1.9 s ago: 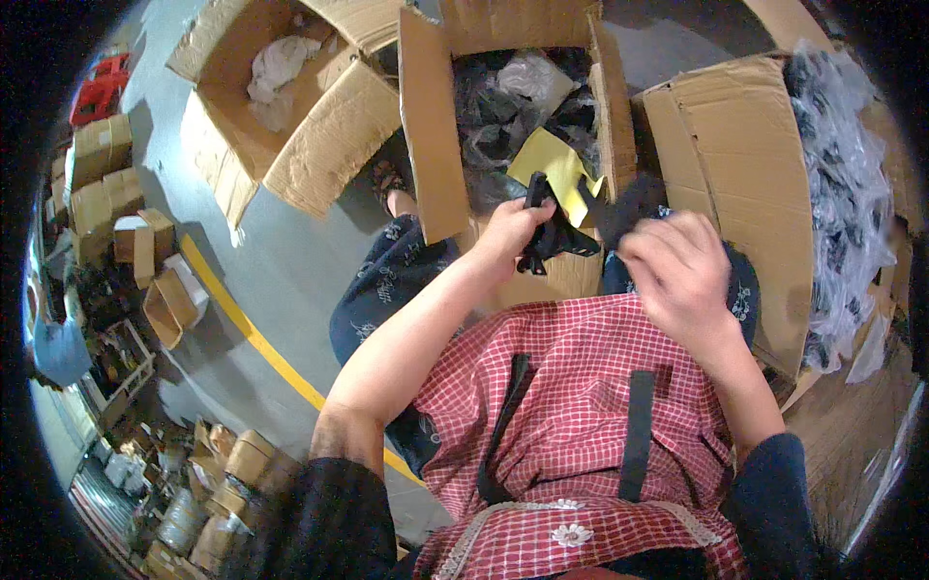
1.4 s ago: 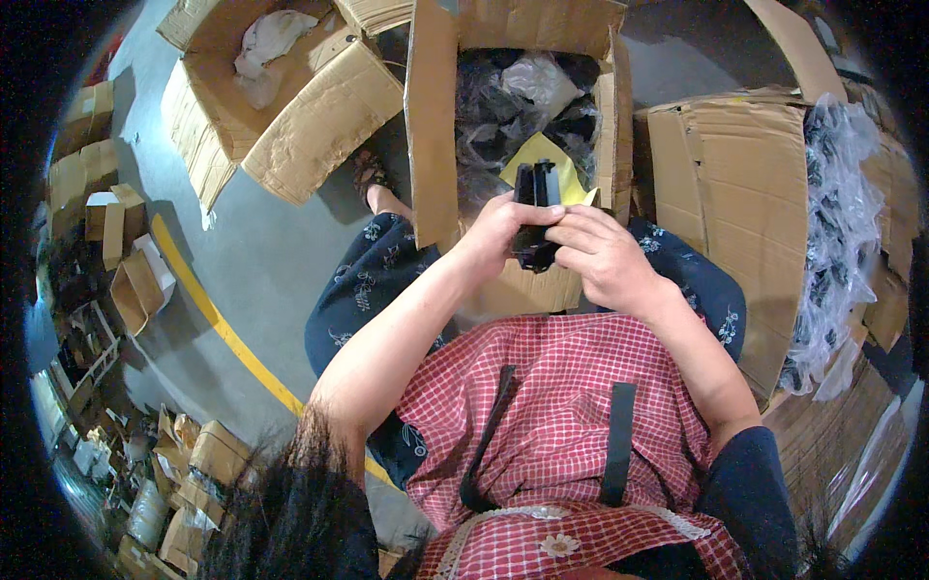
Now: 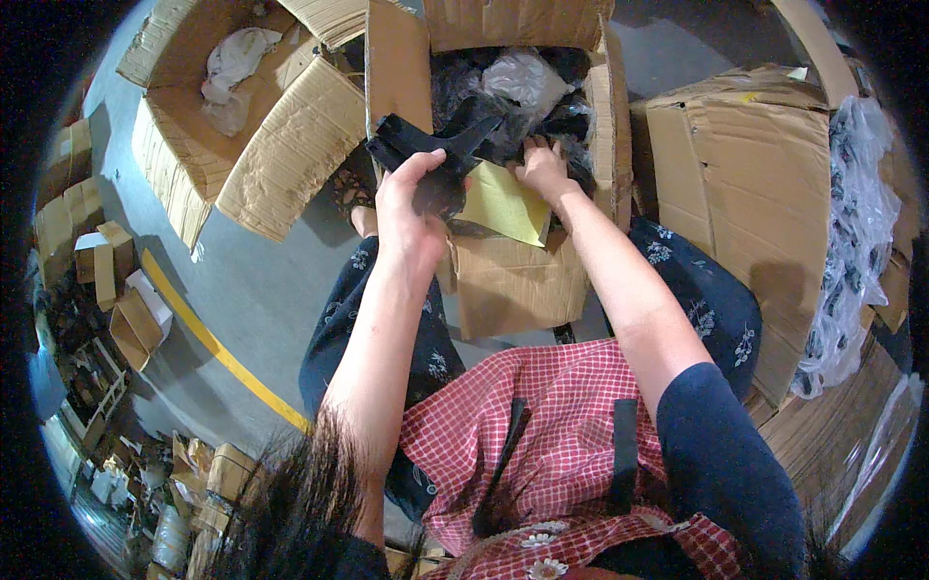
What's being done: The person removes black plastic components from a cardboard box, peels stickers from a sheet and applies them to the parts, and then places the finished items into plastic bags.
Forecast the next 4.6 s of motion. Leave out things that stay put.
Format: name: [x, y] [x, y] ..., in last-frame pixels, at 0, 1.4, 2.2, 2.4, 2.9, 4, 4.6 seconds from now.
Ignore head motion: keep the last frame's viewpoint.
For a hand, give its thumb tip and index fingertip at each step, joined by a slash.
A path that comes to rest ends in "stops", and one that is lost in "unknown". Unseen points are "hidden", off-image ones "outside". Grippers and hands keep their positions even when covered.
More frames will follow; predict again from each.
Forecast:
stack of black plastic brackets: [433, 157] [417, 155] [443, 165] [459, 166] [481, 188] [471, 159] [500, 184]
black plastic bracket: hidden [570, 203] [569, 221] [570, 207] [528, 183] [512, 159] [511, 183]
left hand: [437, 152]/[435, 153] [416, 150]/[416, 152] [449, 157]/[426, 158] [464, 162]/[462, 158] [501, 174]/[488, 156] [475, 154]/[472, 139] [487, 161]/[496, 140]
right hand: [511, 171]/[523, 144] [564, 174]/[557, 180] [560, 193]/[555, 197] [566, 157]/[565, 171] [516, 178]/[528, 149] [529, 220]/[514, 196] [550, 204]/[529, 153]

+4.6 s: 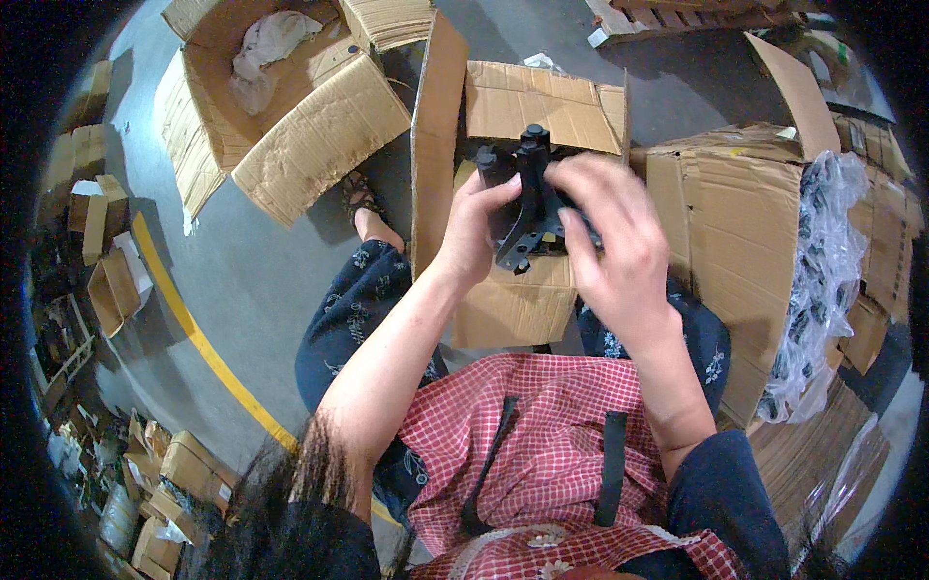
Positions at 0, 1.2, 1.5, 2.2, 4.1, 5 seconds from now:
stack of black plastic brackets: [523, 200] [554, 224] [569, 221] [559, 233] [546, 263] [544, 263]
left hand: [517, 178]/[524, 162] [552, 204]/[562, 204] [553, 210]/[566, 209] [557, 234]/[564, 216] [516, 231]/[581, 245] [518, 227]/[584, 251]
right hand: [573, 218]/[567, 173] [579, 197]/[575, 178] [587, 209]/[579, 159] [567, 202]/[579, 191] [594, 208]/[580, 181] [590, 201]/[591, 185]

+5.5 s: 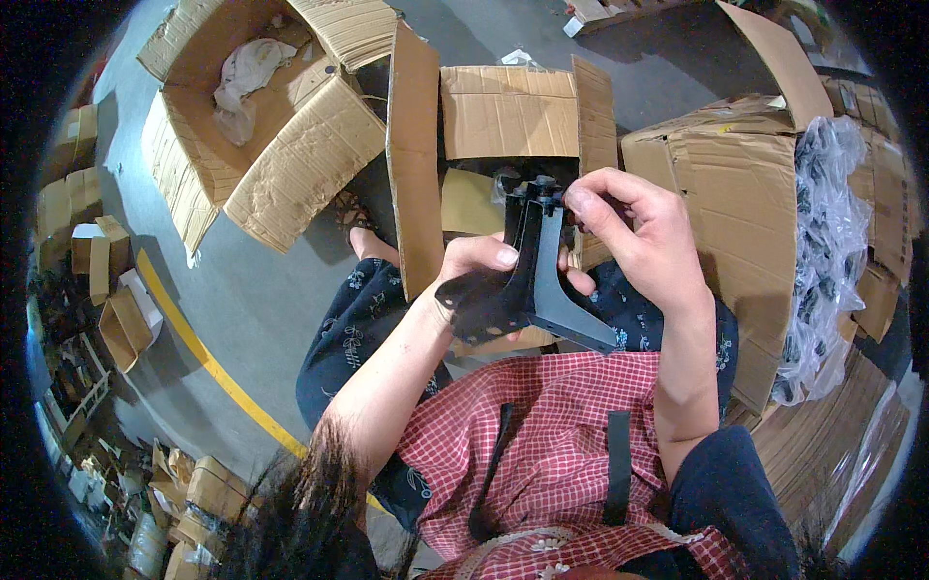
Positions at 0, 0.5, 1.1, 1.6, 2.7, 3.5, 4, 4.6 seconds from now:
stack of black plastic brackets: [528, 273] [534, 271] [531, 250] [507, 224] [405, 174] [419, 176] [438, 192] [451, 328]
open cardboard box of black parts: [511, 190] [511, 190] [511, 190] [511, 190] [509, 194] [507, 194] [443, 199] [443, 199]
left hand: [498, 245]/[568, 250] [505, 231]/[567, 251] [515, 216]/[566, 236] [499, 200]/[526, 174] [411, 175]/[423, 131] [401, 164]/[450, 134] [376, 197]/[455, 184] [432, 351]/[528, 298]
right hand: [576, 203]/[573, 195] [575, 208]/[580, 205] [565, 191]/[569, 203] [569, 230]/[567, 221] [481, 228]/[478, 214] [492, 238]/[493, 249] [482, 159]/[487, 159] [452, 172]/[428, 149]

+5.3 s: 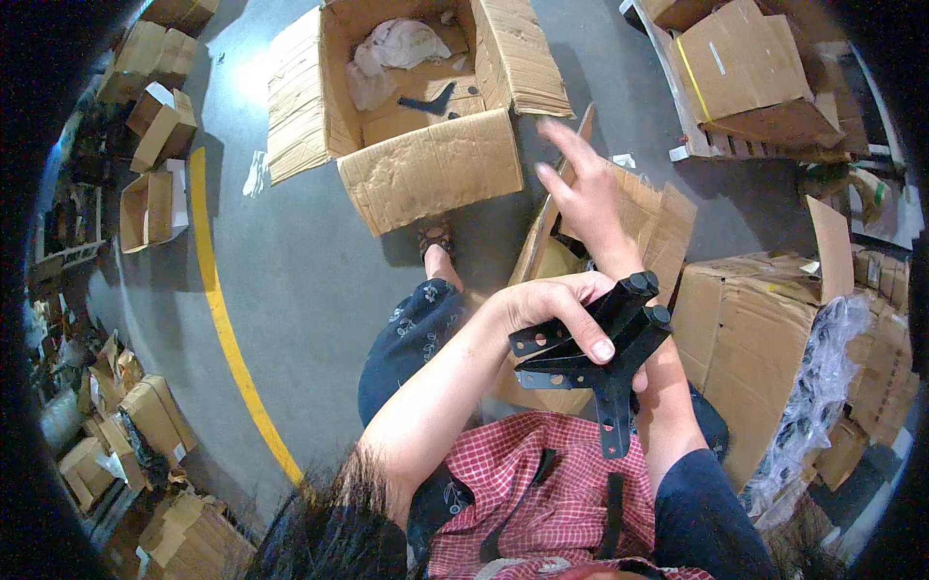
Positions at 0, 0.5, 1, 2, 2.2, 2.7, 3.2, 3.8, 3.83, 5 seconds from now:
stack of black plastic brackets: [604, 351] [626, 310] [582, 269] [581, 277] [588, 279] [600, 285] [604, 298] [612, 289] [613, 291] [640, 313]
black plastic bracket: hidden hidden hidden [640, 303] [640, 295] [635, 293] [625, 312] [624, 291] [625, 293] hidden
open cardboard box of black parts: [595, 267] [593, 271] [599, 292] [610, 293] stops
left hand: [596, 360]/[641, 339] [637, 318]/[647, 302] [594, 286]/[585, 275] [601, 271]/[602, 255] [604, 275]/[607, 258] [613, 275]/[632, 252] [620, 290]/[637, 277] [611, 307]/[619, 282] [609, 306]/[618, 282] [611, 323]/[628, 293]
right hand: [546, 165]/[545, 127] [614, 283]/[616, 268] [642, 363]/[643, 358] [669, 296]/[661, 305] [672, 295]/[662, 311] [669, 306]/[655, 331] [642, 302]/[624, 341] [629, 339]/[637, 282] [636, 338]/[638, 284] [644, 302]/[640, 292]

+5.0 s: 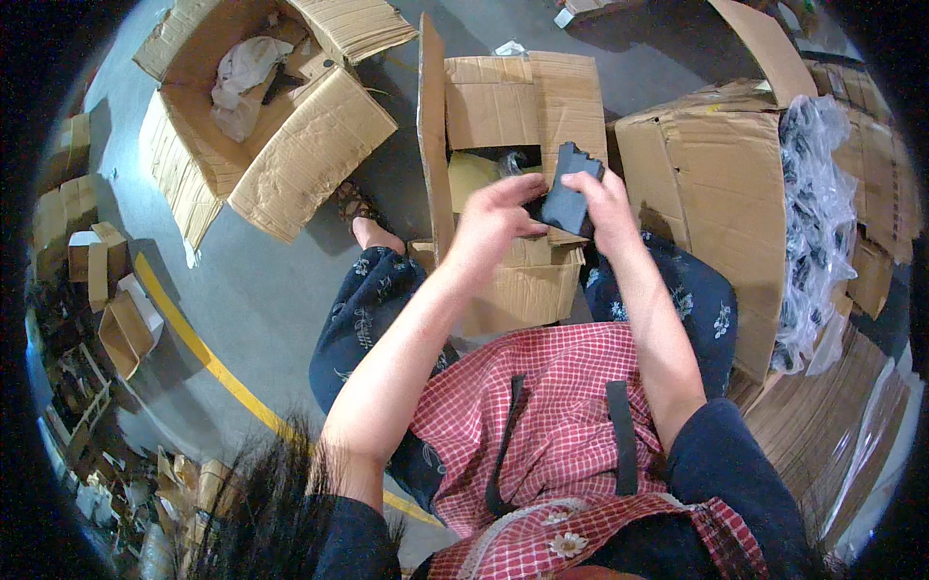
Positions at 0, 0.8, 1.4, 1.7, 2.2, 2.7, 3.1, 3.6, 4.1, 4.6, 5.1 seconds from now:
stack of black plastic brackets: [570, 191] [584, 214] [598, 210] [584, 207] [578, 217] [598, 210] [599, 210] [563, 204] [544, 186] [399, 108] [384, 110]
left hand: [531, 216]/[542, 176] [564, 226]/[565, 244] [542, 199]/[547, 212] [557, 216]/[558, 232] [541, 192]/[546, 243] [574, 234]/[585, 249] [571, 218]/[594, 244] [550, 241]/[544, 252] [537, 222]/[539, 234] [420, 138]/[428, 142] [402, 131]/[419, 133]
right hand: [567, 177]/[562, 170] [598, 191]/[559, 150] [585, 181]/[576, 142] [579, 181]/[568, 138] [570, 194]/[564, 142] [610, 183]/[582, 134] [603, 179]/[567, 137] [554, 179]/[547, 144] [583, 151]/[556, 125] [516, 177]/[522, 148] [483, 199]/[484, 183]

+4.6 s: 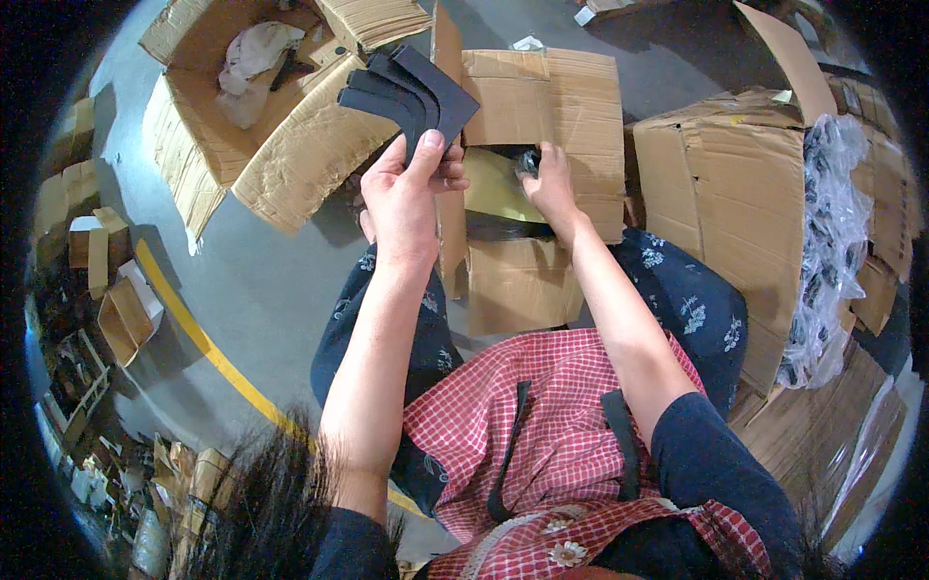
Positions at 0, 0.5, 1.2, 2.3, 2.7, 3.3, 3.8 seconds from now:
stack of black plastic brackets: [415, 99] [399, 101] [422, 143] [550, 533] outside outside [557, 574]
yellow-backed sticker sheet: [496, 187] [484, 179] [661, 374] outside outside outside outside
left hand: [436, 132]/[444, 136] [418, 124]/[435, 126] [453, 198]/[468, 183] [563, 543]/[577, 521] outside/[570, 575] outside/[592, 566] [570, 574]/[587, 555]
right hand: [529, 175]/[536, 145] [495, 195]/[496, 179] [640, 217]/[630, 183] [615, 518]/[609, 529] [654, 535]/[658, 512] [657, 531]/[650, 519] [634, 548]/[654, 526]

